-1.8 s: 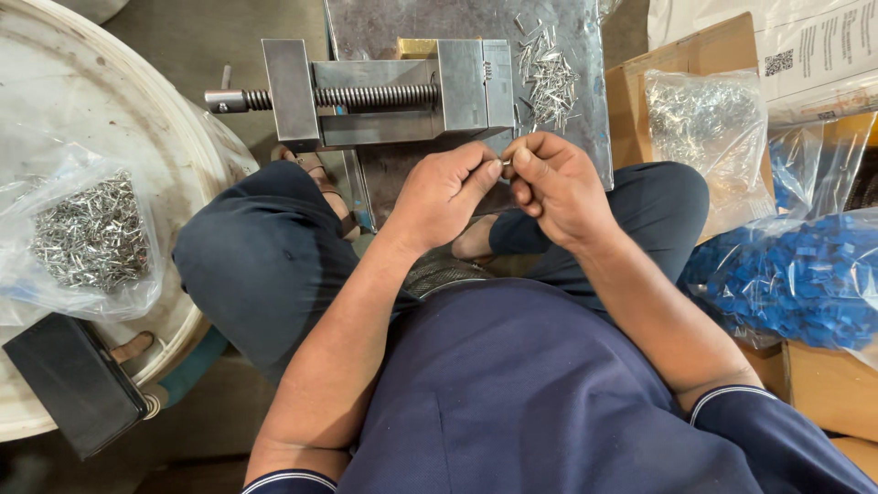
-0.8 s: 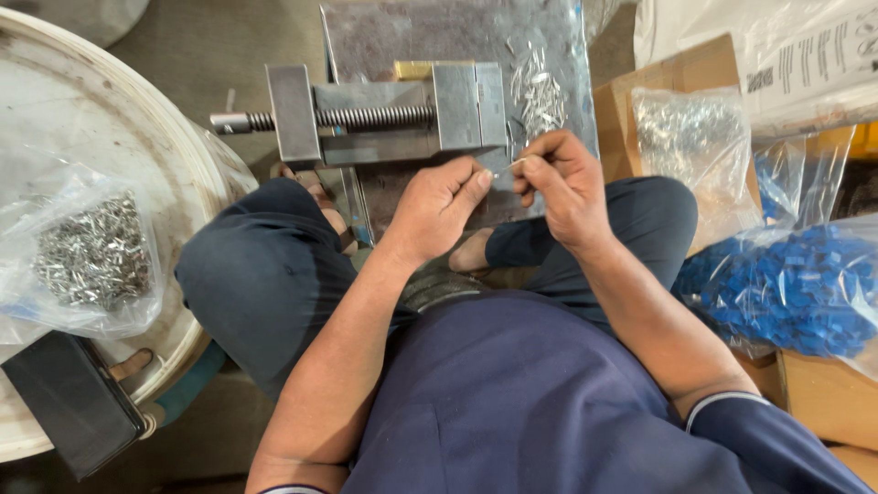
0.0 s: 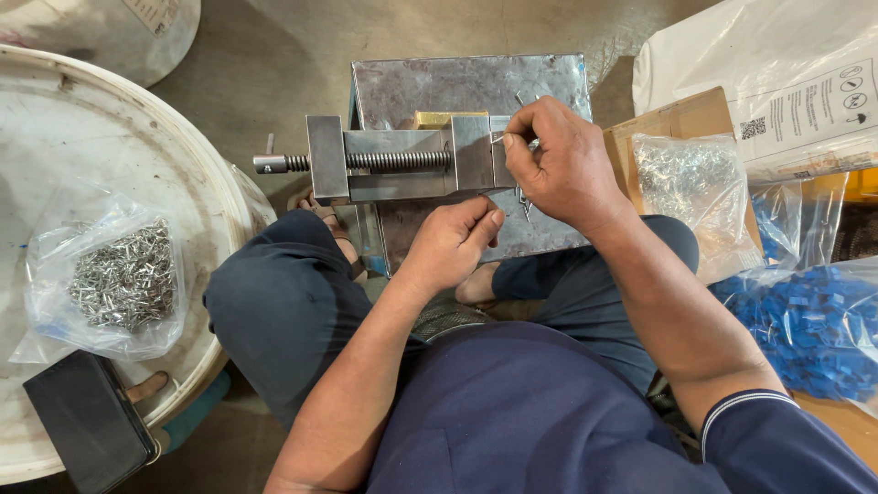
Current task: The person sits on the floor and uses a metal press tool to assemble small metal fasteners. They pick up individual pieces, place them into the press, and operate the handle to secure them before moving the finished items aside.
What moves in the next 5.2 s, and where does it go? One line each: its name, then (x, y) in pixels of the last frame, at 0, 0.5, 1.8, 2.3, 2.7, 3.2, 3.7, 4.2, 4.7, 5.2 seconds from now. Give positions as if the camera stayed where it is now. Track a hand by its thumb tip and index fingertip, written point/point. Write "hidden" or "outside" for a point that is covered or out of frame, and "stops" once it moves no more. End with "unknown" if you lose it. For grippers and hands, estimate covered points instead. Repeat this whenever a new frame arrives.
small silver metal pin: (498, 139) (498, 129) hidden (495, 215) (496, 132) stops
left hand: (500, 216)/(494, 230) (499, 215)/(495, 231) (497, 213)/(495, 232) (470, 229)/(467, 234) (249, 160)/(246, 139) (266, 151)/(280, 149) (262, 150)/(269, 149) (249, 168)/(220, 143) (253, 161)/(234, 131) (244, 140)/(230, 132)
right hand: (509, 137)/(518, 133) (507, 126)/(517, 119) (520, 150)/(521, 135) (507, 214)/(511, 206) (509, 132)/(511, 124) stops

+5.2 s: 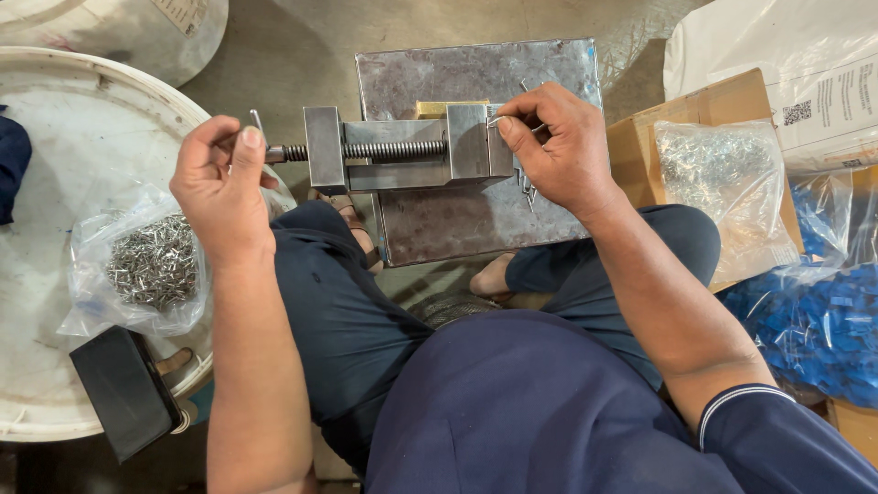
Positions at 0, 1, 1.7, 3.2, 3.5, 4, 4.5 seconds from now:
small silver metal pin: hidden hidden hidden (517, 209) (512, 143) (494, 115) hidden
left hand: (250, 132)/(238, 124) (252, 108)/(277, 137) (206, 128)/(215, 133) (519, 218)/(508, 220) (512, 217)/(506, 201) (515, 221)/(507, 204) (507, 216)/(500, 200)
right hand: (504, 121)/(504, 114) (502, 120)/(504, 114) (535, 143)/(533, 130) (526, 208)/(527, 200) (526, 144)/(533, 136) (503, 116)/(507, 108) (524, 168)/(527, 155)

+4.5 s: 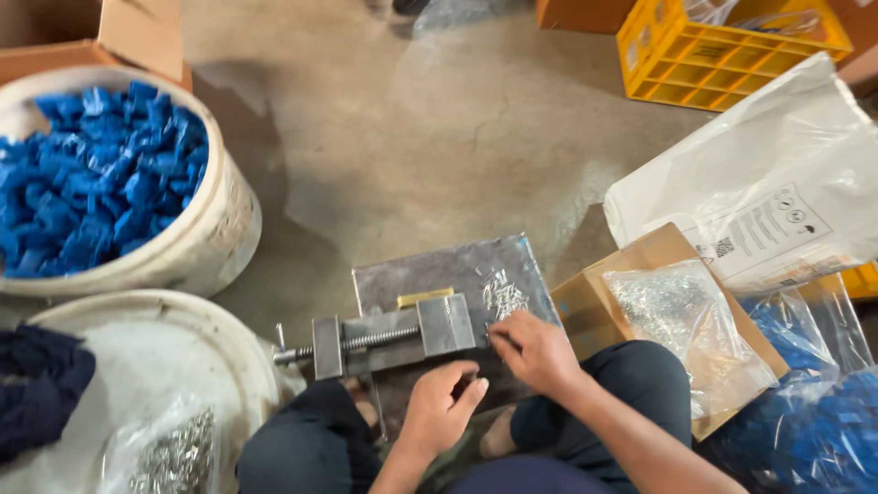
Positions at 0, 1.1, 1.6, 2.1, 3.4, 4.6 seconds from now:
small silver metal pin: hidden hidden hidden hidden (492, 325) (486, 370)
right hand: (490, 339)/(492, 328) (500, 367)/(501, 354) (491, 369)/(492, 363) (487, 374)/(488, 368) (499, 328)/(497, 319) (493, 368)/(494, 361)

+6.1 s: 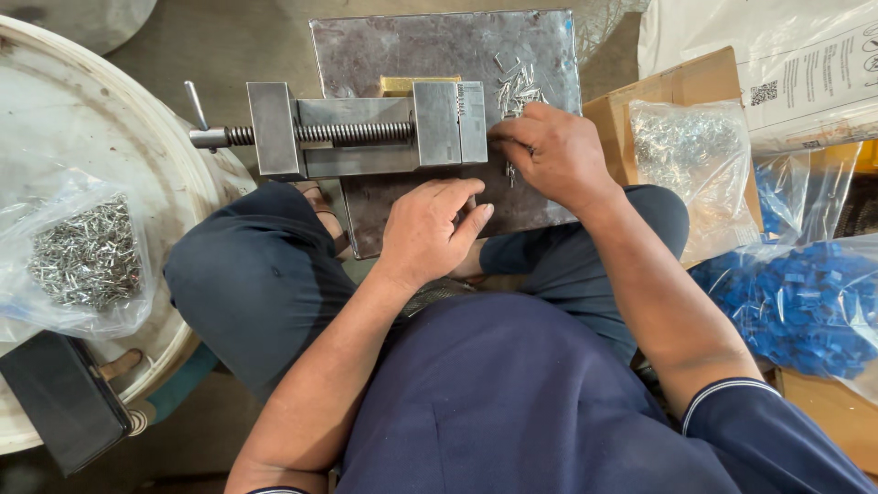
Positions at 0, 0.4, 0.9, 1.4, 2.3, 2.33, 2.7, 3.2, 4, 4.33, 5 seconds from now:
small silver metal pin: hidden hidden (481, 191) (484, 186) (466, 98) (465, 98) hidden hidden hidden hidden hidden
small silver metal pin: hidden hidden hidden hidden hidden hidden hidden (512, 174) (487, 186) (480, 185) (472, 190)
left hand: (487, 211)/(480, 188) (489, 208)/(480, 186) (483, 206)/(478, 199) (479, 199)/(478, 189) (489, 209)/(482, 187) (489, 208)/(483, 186) (487, 212)/(480, 190) (486, 213)/(478, 191) (484, 200)/(480, 186) (481, 198)/(478, 193) (472, 198)/(467, 189)
right hand: (499, 141)/(498, 133) (503, 143)/(502, 135) (492, 183)/(495, 177) (496, 182)/(498, 174) (477, 101)/(480, 90) (478, 102)/(481, 89) (531, 135)/(534, 126) (519, 179)/(524, 166) (496, 180)/(501, 177) (492, 185)/(490, 183) (486, 199)/(478, 188)

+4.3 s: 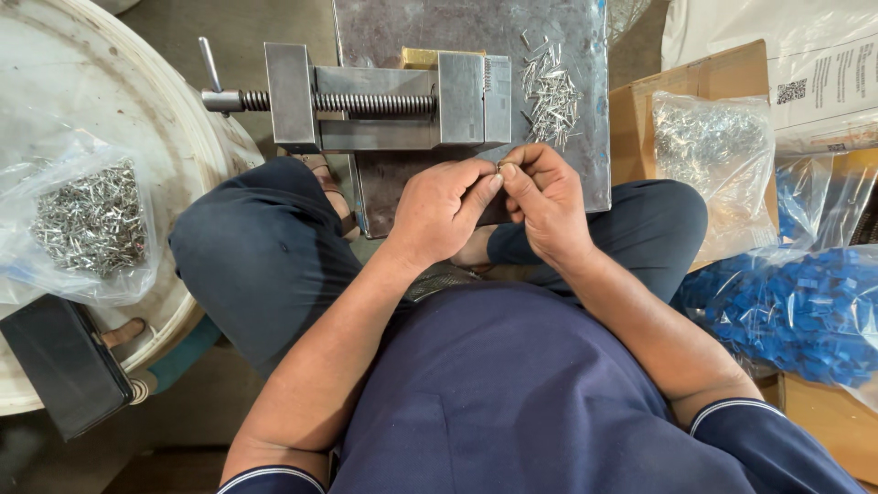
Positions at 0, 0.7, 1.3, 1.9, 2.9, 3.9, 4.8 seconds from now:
small silver metal pin: (498, 169) (489, 174) (485, 178) (492, 181) (493, 84) hidden hidden
small silver metal pin: hidden hidden hidden hidden hidden (490, 173) (493, 90)
left hand: (499, 181)/(496, 177) (489, 182)/(485, 172) (487, 186)/(481, 174) (491, 196)/(485, 188) (491, 175)/(485, 172) (487, 182)/(483, 173) (500, 187)/(491, 157)
right hand: (509, 170)/(507, 167) (502, 184)/(494, 172) (502, 187)/(488, 176) (499, 186)/(498, 181) (505, 84)/(515, 77) (501, 179)/(499, 169) (502, 91)/(506, 83)

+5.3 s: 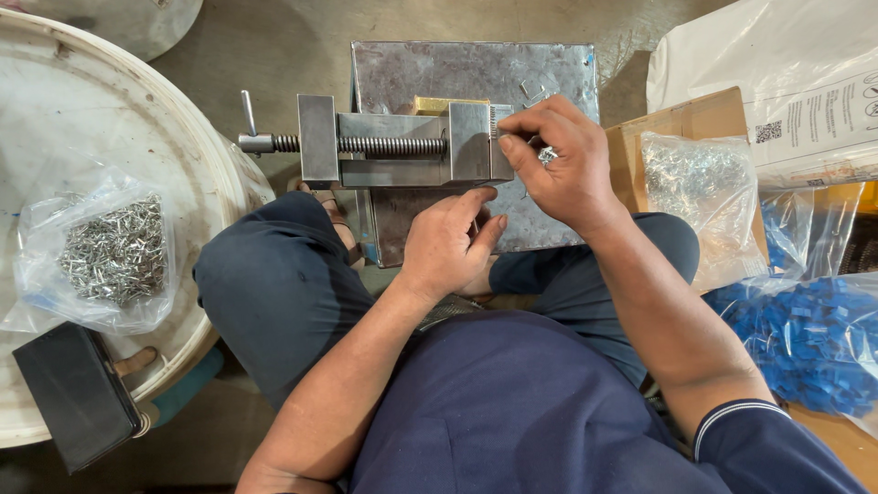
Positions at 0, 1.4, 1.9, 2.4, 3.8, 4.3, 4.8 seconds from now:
small silver metal pin: hidden (502, 216) (500, 139) (498, 134) hidden hidden hidden
left hand: (503, 220)/(494, 193) (501, 228)/(498, 221) (506, 231)/(504, 206) stops
right hand: (508, 140)/(508, 127) (511, 218)/(515, 213) (512, 139)/(521, 135) (508, 134)/(518, 130) (548, 190)/(552, 179) (526, 202)/(532, 193) (532, 206)/(535, 192)

